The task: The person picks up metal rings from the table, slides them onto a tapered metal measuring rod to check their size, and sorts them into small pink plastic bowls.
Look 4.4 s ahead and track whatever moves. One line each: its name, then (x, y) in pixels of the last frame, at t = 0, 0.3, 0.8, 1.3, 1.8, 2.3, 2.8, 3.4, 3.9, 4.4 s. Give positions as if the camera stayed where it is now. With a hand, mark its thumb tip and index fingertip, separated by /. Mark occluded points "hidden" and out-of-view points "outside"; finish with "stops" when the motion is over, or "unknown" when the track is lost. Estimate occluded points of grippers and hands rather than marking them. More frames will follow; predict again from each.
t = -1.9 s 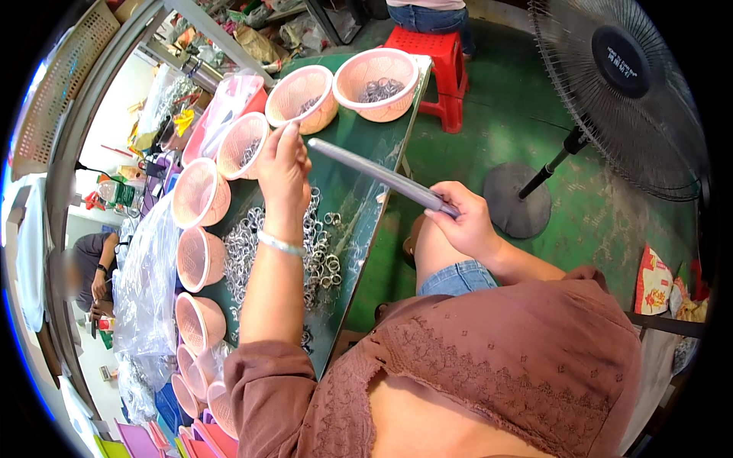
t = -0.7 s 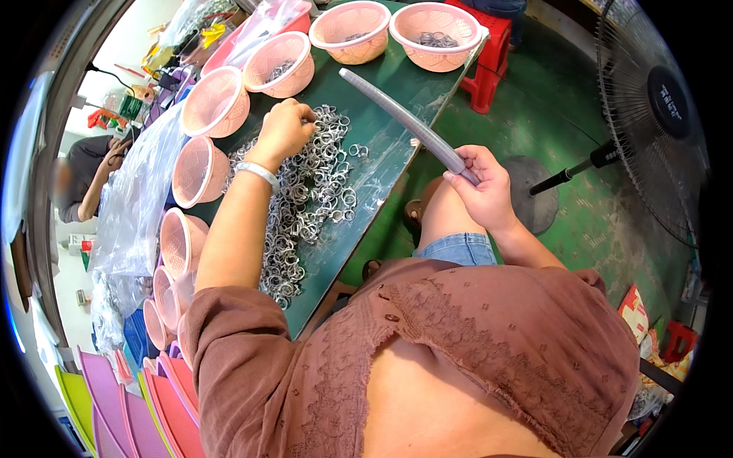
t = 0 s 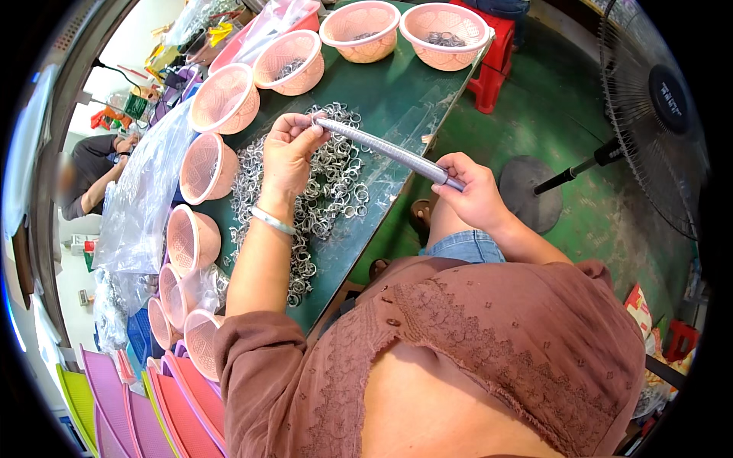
tapered metal ring sizing rod: (392, 150) (390, 152) (358, 153) (356, 152) (353, 155) (367, 159) (372, 155) (377, 151) (382, 148) (384, 150)
silver metal ring: (317, 118) (333, 130) (353, 150) (346, 149) (327, 148) (275, 144) (274, 142) (301, 149) (308, 168) hidden
left hand: (315, 127)/(308, 121) (321, 132)/(313, 123) (358, 159)/(333, 111) (339, 163)/(331, 123) (310, 151)/(322, 137) (257, 147)/(280, 135) (257, 148)/(276, 142) (285, 155)/(302, 149) (300, 176)/(309, 159) (293, 187)/(300, 153)
right hand: (437, 186)/(440, 168) (437, 189)/(438, 170) (430, 178)/(428, 162) (422, 181)/(420, 163) (412, 193)/(408, 172) (423, 193)/(423, 173) (429, 191)/(429, 171) (428, 189)/(428, 169) (433, 186)/(431, 168) (434, 187)/(434, 170)

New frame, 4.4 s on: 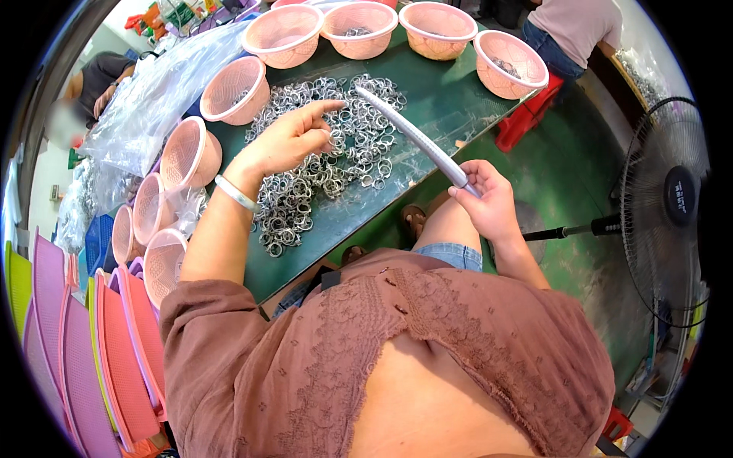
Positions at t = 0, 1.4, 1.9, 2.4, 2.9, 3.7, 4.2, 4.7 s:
tapered metal ring sizing rod: (420, 137) (408, 152) (403, 144) (385, 134) (384, 137) (379, 140) (378, 141) hidden
silver metal ring: hidden (315, 97) (345, 109) (380, 131) (385, 136) (380, 138) stops
left hand: (326, 135)/(342, 108) (307, 99)/(323, 90) (333, 108)/(351, 100) (376, 139)/(383, 120) (381, 146)/(386, 122) (377, 147)/(381, 126) stops
right hand: (453, 189)/(459, 174) (446, 199)/(450, 180) (443, 191)/(448, 175) (447, 180)/(451, 162) (456, 175)/(457, 160) (449, 181)/(449, 161) (449, 181)/(449, 162) unknown

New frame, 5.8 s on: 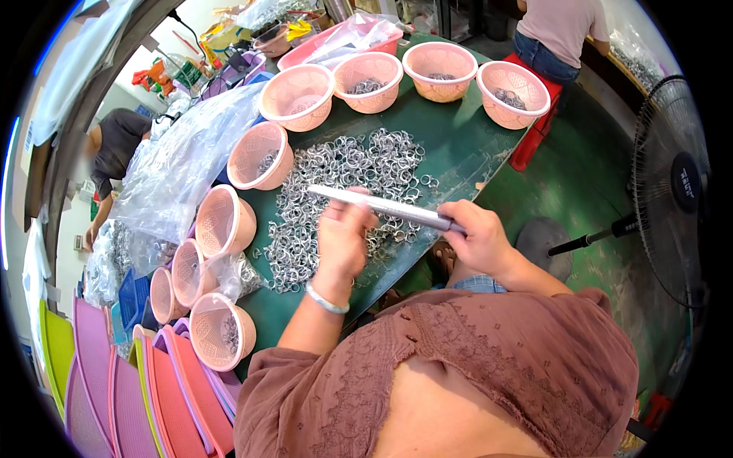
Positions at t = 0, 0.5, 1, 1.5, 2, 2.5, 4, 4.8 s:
tapered metal ring sizing rod: (387, 207) (454, 161) (460, 166) (456, 169) (468, 166) (484, 168) (476, 172) (478, 174)
silver metal ring: hidden (268, 87) (306, 103) (304, 106) (379, 124) (423, 146) (294, 90) hidden
left hand: (350, 196)/(353, 189) (283, 89)/(272, 79) (320, 106)/(300, 94) (324, 111)/(296, 105) (378, 131)/(380, 121) (411, 147)/(424, 144) (291, 90)/(296, 84) (398, 163)/(398, 150)
right hand: (450, 228)/(446, 213) (486, 210)/(490, 191) (488, 213)/(491, 195) (484, 214)/(487, 197) (494, 214)/(499, 199) (505, 216)/(511, 202) (499, 218)/(503, 203) (500, 220)/(505, 206)

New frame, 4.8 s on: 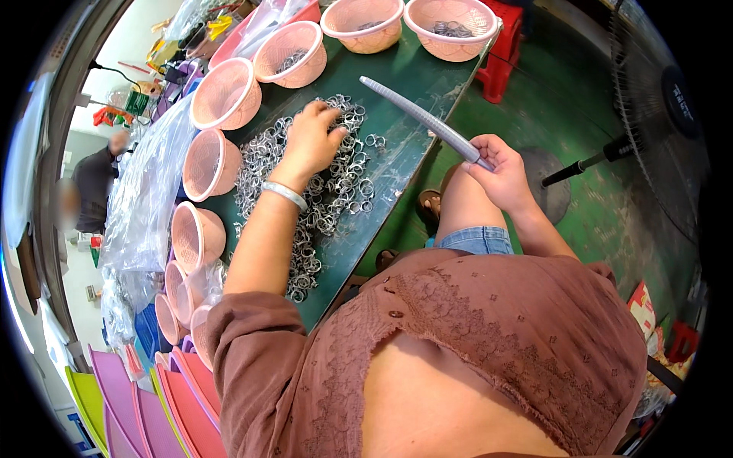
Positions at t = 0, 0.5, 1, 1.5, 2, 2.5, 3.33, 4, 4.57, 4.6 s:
tapered metal ring sizing rod: (429, 120) (429, 122) (427, 119) (425, 122) (422, 124) (403, 130) (355, 146) (347, 150) (347, 157) (347, 157)
silver metal ring: hidden hidden hidden hidden (340, 85) (340, 100) (365, 146) (357, 151) (356, 157) (355, 157)
left hand: (341, 130)/(339, 116) (353, 153)/(355, 129) (373, 144)/(371, 116) (343, 105)/(346, 89) (335, 88)/(341, 82) (329, 105)/(328, 90) (367, 157)/(354, 119) (361, 164)/(351, 130) (362, 170)/(356, 145) (361, 169)/(355, 146)
right hand: (466, 165)/(468, 149) (465, 165)/(467, 149) (465, 163)/(467, 147) (460, 163)/(462, 148) (459, 164)/(462, 147) (449, 169)/(451, 151) (434, 167)/(429, 148) (431, 168)/(422, 150) (428, 173)/(419, 155) (427, 174)/(418, 156)

